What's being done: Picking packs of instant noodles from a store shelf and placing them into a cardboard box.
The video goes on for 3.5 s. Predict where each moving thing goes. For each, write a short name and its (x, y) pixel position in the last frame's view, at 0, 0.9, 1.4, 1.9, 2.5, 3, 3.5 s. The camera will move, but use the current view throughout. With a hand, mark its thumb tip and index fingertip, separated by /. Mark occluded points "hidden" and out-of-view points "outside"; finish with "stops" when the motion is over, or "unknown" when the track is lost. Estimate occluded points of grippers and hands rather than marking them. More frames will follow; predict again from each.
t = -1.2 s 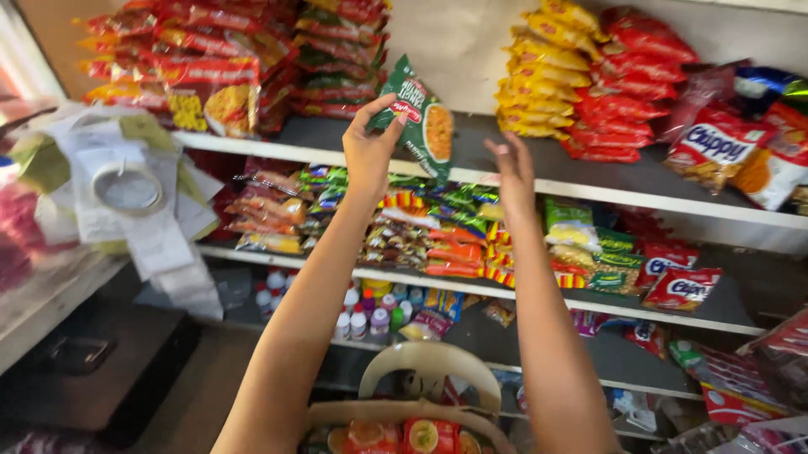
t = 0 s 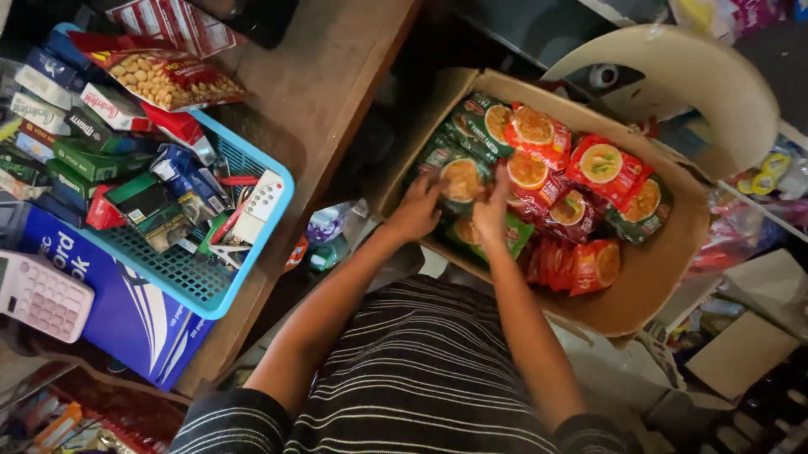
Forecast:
dark green noodle pack: (456, 177) (491, 138) (491, 138) (491, 138) (491, 138) (491, 138) hidden
light green noodle pack: (486, 233) (483, 223) (496, 214) (466, 211) (466, 211) (466, 211) hidden
bunch of orange-red noodle packs: (581, 265) (581, 265) (561, 234) (511, 226) (515, 241) (515, 241) hidden
left hand: (439, 212)/(445, 177) (442, 238)/(442, 220) (494, 238)/(498, 228) (469, 233)/(482, 215) (515, 195)/(526, 186) outside outside
right hand: (484, 186)/(498, 167) (481, 241)/(471, 224) (562, 233)/(582, 213) (506, 242)/(521, 208) (530, 195)/(540, 176) outside outside

